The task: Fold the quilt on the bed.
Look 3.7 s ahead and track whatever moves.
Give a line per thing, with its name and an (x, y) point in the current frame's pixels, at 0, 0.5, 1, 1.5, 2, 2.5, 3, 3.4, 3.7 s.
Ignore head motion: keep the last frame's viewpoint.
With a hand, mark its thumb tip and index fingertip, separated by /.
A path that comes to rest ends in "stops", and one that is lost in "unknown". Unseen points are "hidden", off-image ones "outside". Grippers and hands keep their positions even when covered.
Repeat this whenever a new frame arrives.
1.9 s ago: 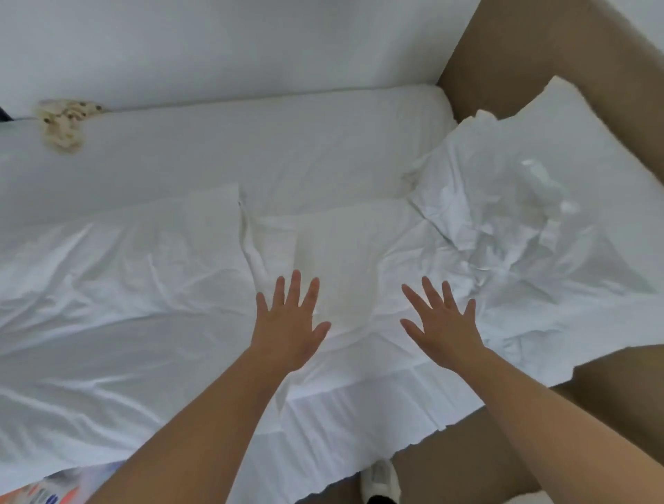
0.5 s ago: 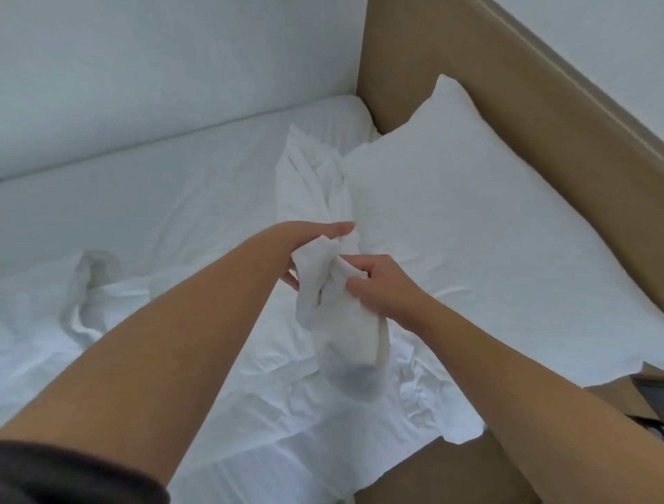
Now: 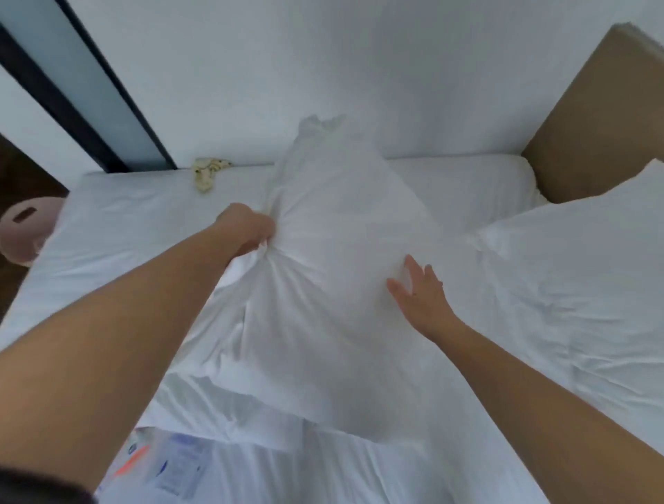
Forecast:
white quilt: (332, 296) (205, 333) (232, 320) (241, 312) (242, 307) (229, 308) (216, 320) (214, 328) (220, 326)
left hand: (263, 232)/(258, 235) (136, 337)/(109, 321) (214, 293)/(199, 270) (206, 264)/(200, 246) (190, 250)/(175, 239) (210, 302)/(203, 284) (210, 360)/(209, 334) (191, 409)/(183, 418) (179, 403)/(157, 431)
right hand: (387, 279)/(405, 257) (219, 344)/(227, 313) (234, 291)/(236, 265) (250, 274)/(257, 257) (283, 252)/(292, 241) (252, 282)/(257, 260) (244, 355)/(249, 330) (278, 363)/(280, 337) (293, 352)/(311, 321)

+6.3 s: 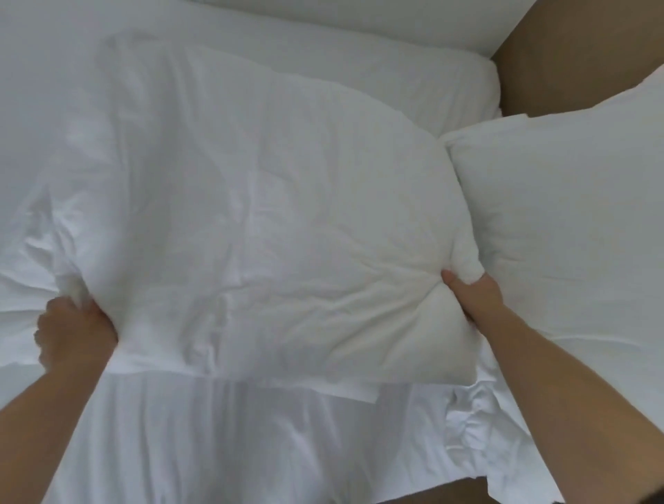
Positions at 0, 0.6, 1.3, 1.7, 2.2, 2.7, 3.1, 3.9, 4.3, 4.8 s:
white quilt: (265, 223) (289, 231) (285, 217) (274, 216) (269, 232) (266, 244) (296, 194) outside (431, 91) (375, 116)
left hand: (90, 299)/(77, 319) (238, 282)/(150, 286) (261, 262)/(179, 271) (244, 275)/(170, 281) (196, 311)/(183, 352) (207, 320)/(218, 318) (208, 171)/(206, 182) outside (488, 49)/(449, 34) (371, 94)/(339, 62)
right hand: (440, 270)/(461, 271) (394, 303)/(432, 267) (384, 263)/(431, 221) (343, 215)/(358, 159) (342, 225)/(354, 172) (345, 227)/(357, 185) (359, 164)/(352, 143) outside (552, 59)/(508, 97) (450, 96)/(463, 118)

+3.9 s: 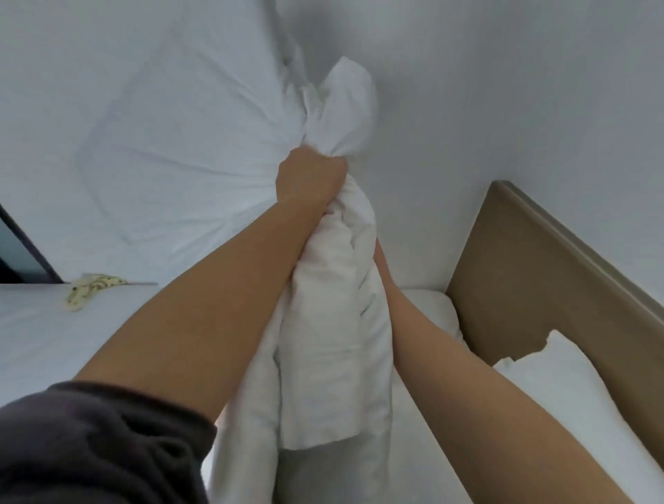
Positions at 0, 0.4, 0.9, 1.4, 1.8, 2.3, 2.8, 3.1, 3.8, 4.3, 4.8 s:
white quilt: (296, 249) (325, 381) (306, 383) (301, 386) (300, 405) (293, 397) (291, 404) (274, 415) (276, 453) (284, 422) (276, 415)
left hand: (341, 161)/(329, 169) (362, 349)/(340, 333) (299, 367)/(277, 344) (293, 368)/(272, 345) (252, 370)/(232, 349) (245, 349)/(228, 349) (230, 349)/(230, 364) (209, 349)/(201, 365) (234, 398)/(208, 370) (262, 396)/(249, 360) (270, 425)/(264, 384)
right hand: (364, 237)/(357, 246) (419, 351)/(408, 369) (370, 361)/(397, 370) (367, 369)/(378, 368) (372, 413)/(386, 418) (362, 409)/(380, 407) (351, 444)/(364, 440) (346, 454)/(362, 461) (352, 455)/(355, 466) (364, 411)/(393, 411) (362, 390)/(386, 367)

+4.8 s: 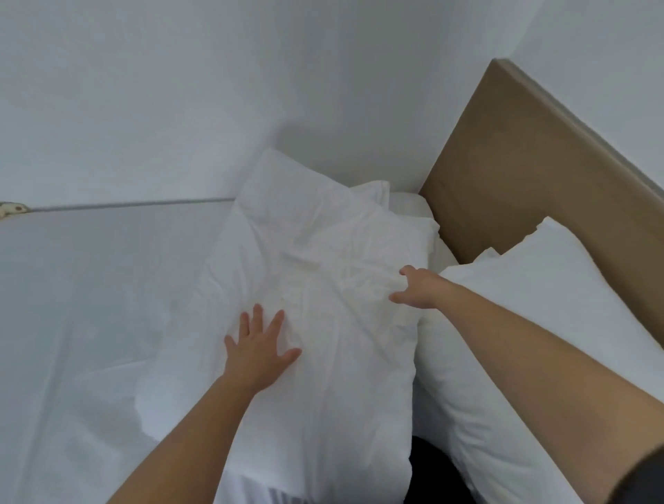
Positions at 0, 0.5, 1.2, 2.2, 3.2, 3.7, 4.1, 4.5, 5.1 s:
white quilt: (301, 333) (317, 295) (355, 249) (347, 279) (305, 260) (299, 272) (298, 270) (289, 273) (367, 360)
white pillow: (539, 364) (539, 364) (539, 364) (539, 364) (539, 364) (539, 364) (539, 364) (539, 364) (550, 374)
left hand: (299, 343)/(278, 305) (329, 304)/(298, 289) (342, 269)/(321, 250) (304, 351)/(255, 364) (167, 259)/(143, 280) (177, 318)/(171, 338) unknown
right hand: (388, 295)/(403, 269) (366, 229)/(379, 210) (400, 179)/(404, 179) (364, 244)/(367, 215) (337, 244)/(344, 220) (371, 212)/(392, 208) (378, 218)/(394, 211) (377, 259)/(382, 243) (457, 325)/(456, 295)

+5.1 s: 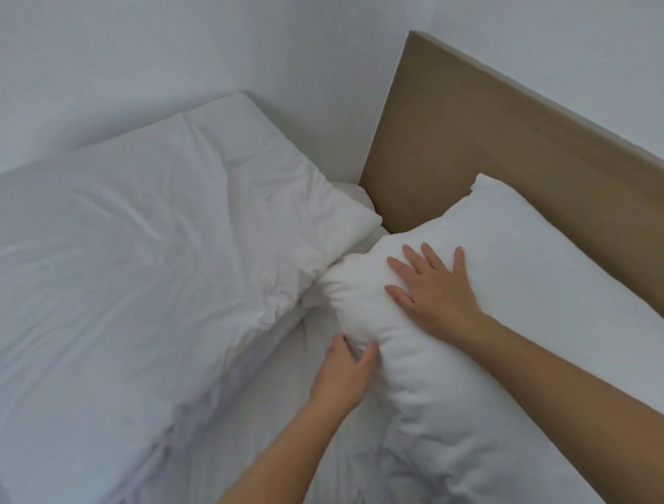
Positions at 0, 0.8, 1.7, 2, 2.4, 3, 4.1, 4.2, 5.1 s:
white pillow: (508, 343) (530, 384) (357, 232) (138, 201) (121, 248) (144, 246) (184, 229) stops
white pillow: hidden hidden hidden (445, 296) (445, 296) (445, 296) (474, 405) (484, 419) (605, 410)
left hand: (378, 335)/(357, 342) (498, 400)/(427, 377) outside (243, 133)/(204, 95) (220, 208)/(201, 167) (186, 334)/(189, 249) (430, 401)/(391, 413) (435, 410)/(405, 407) (473, 329)/(432, 331)
right hand: (390, 282)/(390, 254) (609, 310)/(634, 318) (511, 136)/(494, 136) (284, 230)/(265, 222) (265, 227)/(257, 242) (345, 236)/(348, 235) (542, 359)/(538, 364) (563, 355)/(552, 365) outside

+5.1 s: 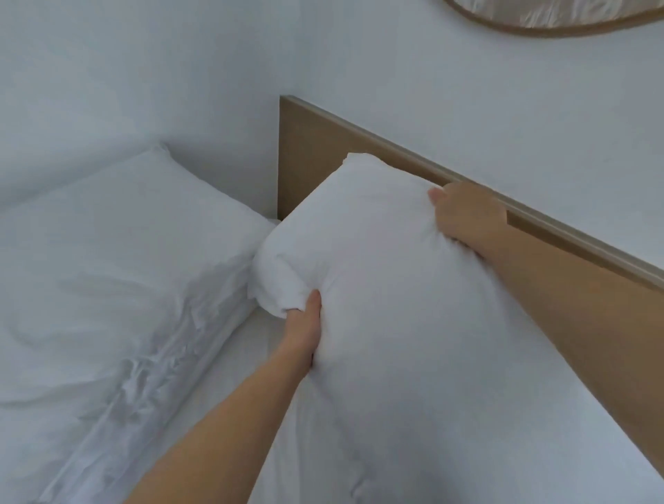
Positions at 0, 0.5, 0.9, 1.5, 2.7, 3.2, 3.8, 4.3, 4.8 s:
white quilt: (161, 395) (161, 395) (161, 395) (161, 395) (161, 395) (161, 395) (162, 401) (150, 419) (209, 395)
white pillow: (425, 327) (421, 266) (252, 261) (41, 217) (2, 232) outside outside stops
left hand: (314, 291)/(302, 304) (285, 160)/(266, 178) (100, 105)/(81, 116) (67, 161)/(40, 134) outside outside outside outside outside
right hand: (439, 188)/(442, 205) (474, 92)/(472, 98) (335, 131)/(337, 154) (157, 204)/(153, 213) (114, 262)/(131, 273) (149, 339)/(169, 345) (118, 456)/(134, 463) outside/(84, 501) (183, 471)/(176, 482)

